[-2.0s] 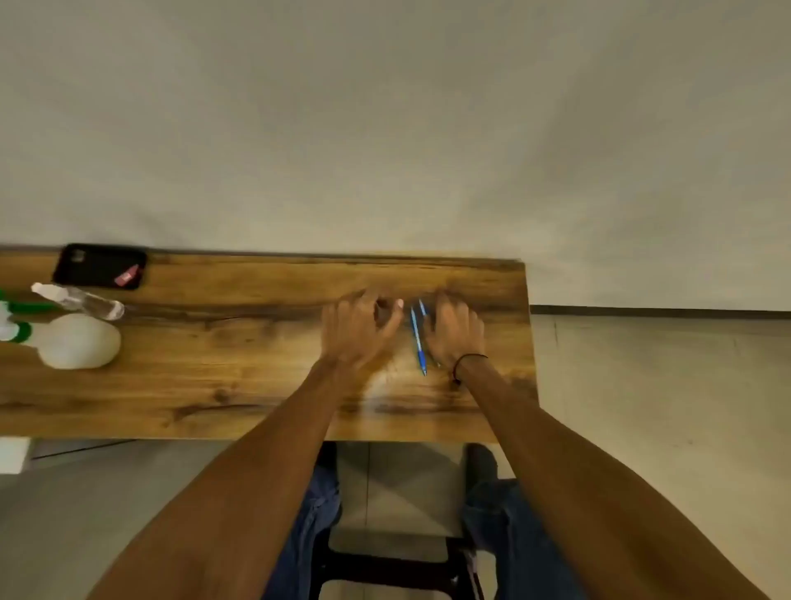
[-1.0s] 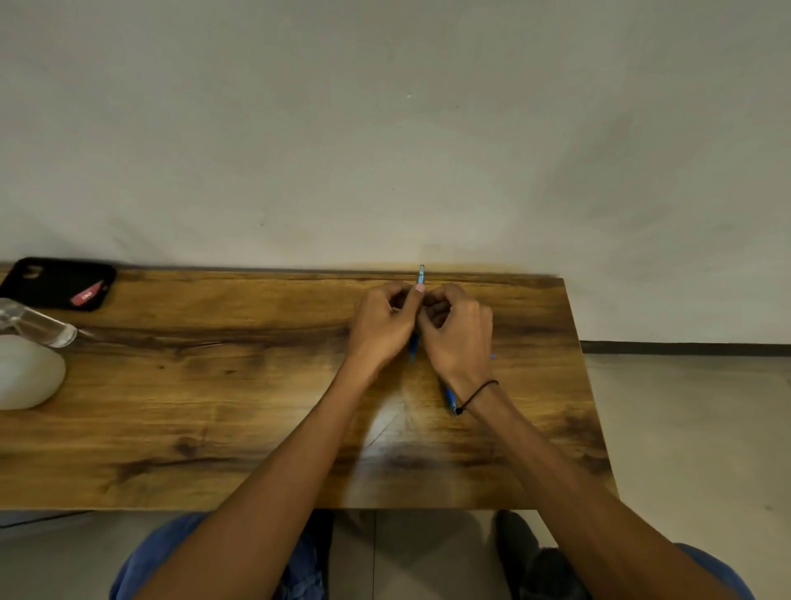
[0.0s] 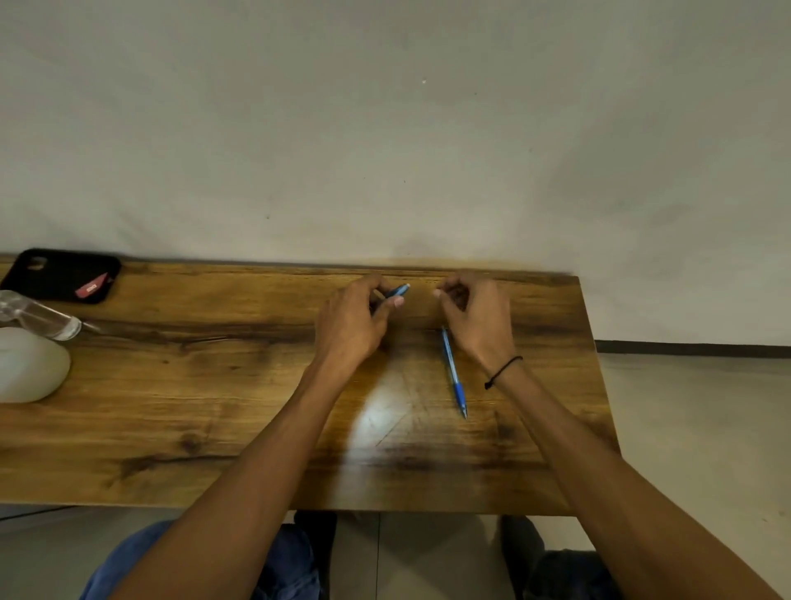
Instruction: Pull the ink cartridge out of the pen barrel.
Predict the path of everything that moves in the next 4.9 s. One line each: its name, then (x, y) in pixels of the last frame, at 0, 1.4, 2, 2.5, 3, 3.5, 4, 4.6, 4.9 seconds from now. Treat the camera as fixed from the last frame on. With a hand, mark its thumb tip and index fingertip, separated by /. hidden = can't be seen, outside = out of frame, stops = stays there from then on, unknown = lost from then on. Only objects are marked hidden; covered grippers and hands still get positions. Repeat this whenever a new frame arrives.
blue mechanical pencil: (384, 303) (380, 331) (375, 337) stops
translucent purple lead case: hidden hidden (472, 331) (444, 298) (422, 291) stops
small blue lead case cap: hidden hidden (476, 350) (422, 303) (414, 264) (428, 279) (432, 281) (430, 287) hidden
small clear pencil end cap: (439, 292) (420, 319) (420, 319) hidden hidden hidden hidden hidden hidden
left hand: (400, 294)/(394, 291) (397, 319)/(386, 311) (402, 323)/(386, 303) (434, 309)/(424, 292) (416, 274)/(416, 273) (426, 282)/(426, 285) (430, 282)/(424, 301) (430, 289)/(422, 299) (422, 293)/(426, 295)
right hand: (438, 290)/(439, 293) (465, 324)/(463, 307) (466, 308)/(466, 295) (462, 299)/(467, 290) (428, 314)/(434, 305) (437, 281)/(435, 278) (440, 280)/(438, 282) (434, 284)/(438, 286) (456, 294)/(457, 291)

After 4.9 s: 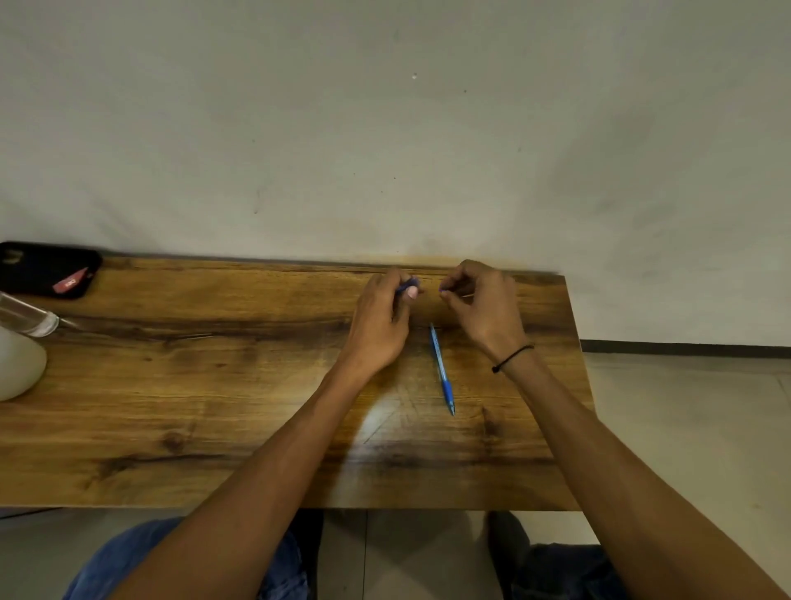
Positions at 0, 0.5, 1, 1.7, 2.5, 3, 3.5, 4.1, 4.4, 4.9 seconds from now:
translucent purple lead case: (405, 286) (412, 288) (410, 281) (399, 290) (412, 283) (425, 277) (432, 275) stops
thin pencil lead: hidden hidden hidden hidden (377, 303) (393, 288) (400, 283) stops
left hand: (410, 290)/(415, 293) (419, 291)/(424, 282) (420, 287)/(420, 277) (311, 253)/(403, 240) (304, 252)/(405, 230) (360, 271)/(389, 266) (384, 296)/(387, 292) (382, 294)/(384, 294) (378, 294)/(379, 294) (384, 287)/(387, 284)
right hand: (445, 291)/(446, 289) (456, 316)/(448, 317) (427, 293)/(430, 278) (410, 286)/(409, 281) (423, 277)/(419, 273) (435, 273)/(431, 272) (443, 272)/(439, 269) stops

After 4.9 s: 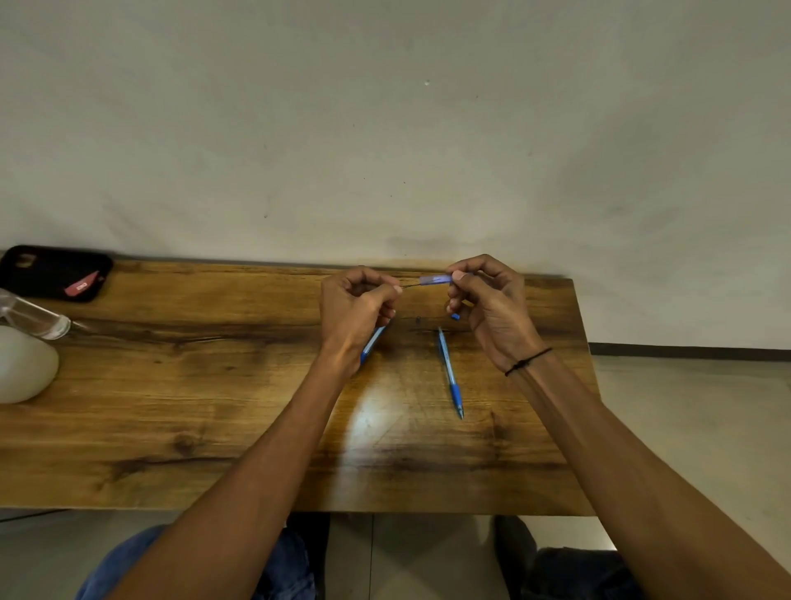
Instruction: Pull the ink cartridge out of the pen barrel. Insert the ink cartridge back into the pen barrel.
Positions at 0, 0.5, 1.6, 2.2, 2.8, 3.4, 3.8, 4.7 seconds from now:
translucent purple lead case: (441, 280) (441, 280) (442, 280) (442, 279) (446, 279) (460, 284) (454, 288) (449, 317)
left hand: (393, 290)/(397, 287) (394, 290)/(398, 288) (398, 280)/(400, 273) (398, 288)/(401, 287) (393, 282)/(395, 281) (377, 277)/(379, 278) (384, 278)/(385, 278) (385, 283)/(387, 283)
right hand: (452, 278)/(449, 276) (452, 278)/(449, 276) (454, 279)/(451, 275) (453, 279)/(451, 276) (457, 278)/(454, 274) (471, 285)/(468, 280) (461, 296)/(463, 289) (452, 327)/(457, 321)

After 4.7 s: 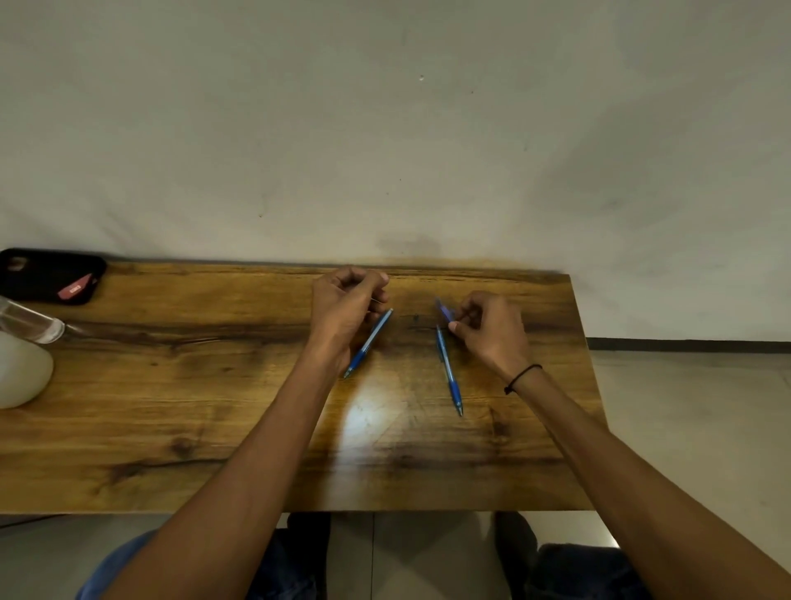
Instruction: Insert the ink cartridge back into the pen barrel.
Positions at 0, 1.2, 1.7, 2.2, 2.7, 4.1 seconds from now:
blue mechanical pencil: (370, 341) hidden (376, 330) (393, 320) (401, 311) (404, 287)
thin pencil lead: (403, 278) (420, 291) (426, 297) (424, 294) (427, 288) hidden
left hand: (382, 281)/(384, 282) (405, 289)/(405, 293) (394, 325)/(379, 306) (403, 310)/(400, 307) (406, 307)/(410, 302) (401, 272)/(404, 267)
right hand: (450, 325)/(455, 318) (431, 291)/(435, 288) (433, 295)/(441, 295) (435, 287)/(437, 283) (436, 278)/(437, 275) (413, 249)/(407, 242)

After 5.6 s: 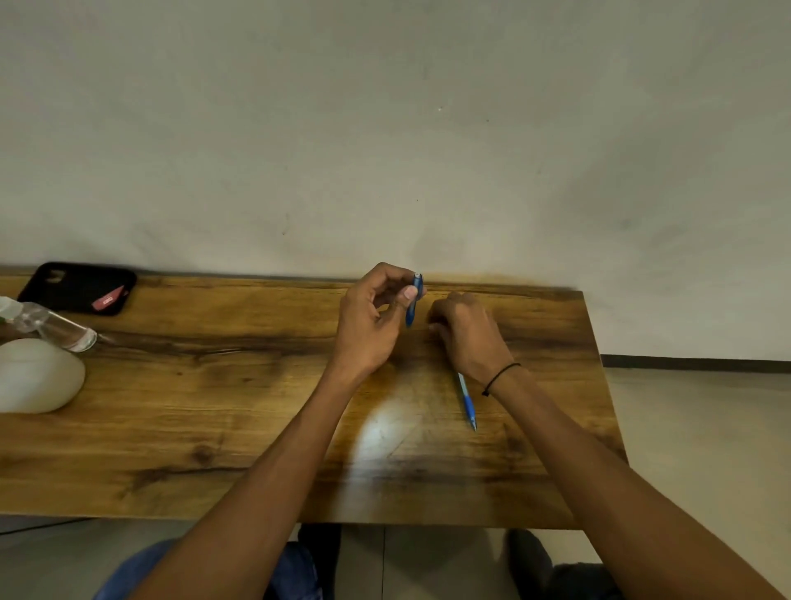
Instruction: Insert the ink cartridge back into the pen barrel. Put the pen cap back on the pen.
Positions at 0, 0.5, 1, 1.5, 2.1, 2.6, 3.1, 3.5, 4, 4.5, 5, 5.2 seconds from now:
blue mechanical pencil: (414, 301) (414, 304) (415, 305) (415, 304) (415, 312) (471, 256) (540, 209) (554, 196) (551, 191) (548, 189) (532, 190) (530, 190)
small clear pencil end cap: hidden (426, 275) (425, 280) (429, 284) (429, 271) (493, 209) (605, 148) (631, 128) (629, 120) (621, 105) hidden hidden
left hand: (412, 288)/(417, 282) (415, 289)/(418, 285) (417, 292)/(420, 289) (421, 292)/(421, 290) (421, 290)/(415, 263) (400, 260)/(405, 262) (387, 241)/(400, 237) (390, 232)/(403, 230) (396, 234)/(407, 232) stops
right hand: (439, 321)/(434, 322) (444, 266)/(429, 266) (438, 273)/(426, 273) (438, 276)/(435, 281) (433, 285)/(431, 287) (487, 226)/(465, 236) (597, 142)/(562, 201) (617, 119)/(586, 182) (612, 109)/(583, 174) (609, 90)/(580, 169) (574, 80)/(552, 163) (575, 79)/(550, 162)

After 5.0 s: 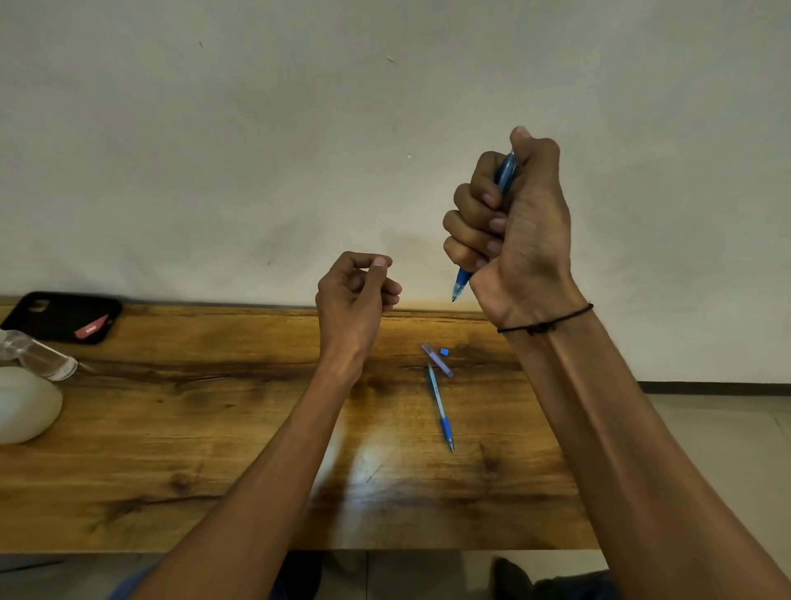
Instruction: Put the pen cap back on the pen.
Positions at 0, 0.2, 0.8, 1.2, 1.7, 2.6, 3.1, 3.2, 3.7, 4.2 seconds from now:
blue mechanical pencil: (484, 225) (483, 225) (486, 221) (488, 219) (488, 221) (487, 221) (487, 221) (490, 220) (496, 218) (447, 264)
left hand: (375, 262)/(385, 260) (377, 261)/(387, 260) (379, 261)/(387, 259) (381, 259)/(389, 258) (383, 260)/(390, 259) (383, 260)/(391, 259) (383, 260)/(390, 261) (384, 261)/(390, 261) (387, 263)/(391, 263) (402, 264)/(421, 276)
right hand: (513, 137)/(498, 204) (515, 137)/(497, 203) (520, 134)/(502, 195) (527, 124)/(502, 194) (522, 132)/(503, 196) (524, 132)/(500, 198) (528, 133)/(501, 199) (531, 131)/(505, 198) (543, 132)/(510, 195) (471, 193)/(450, 217)

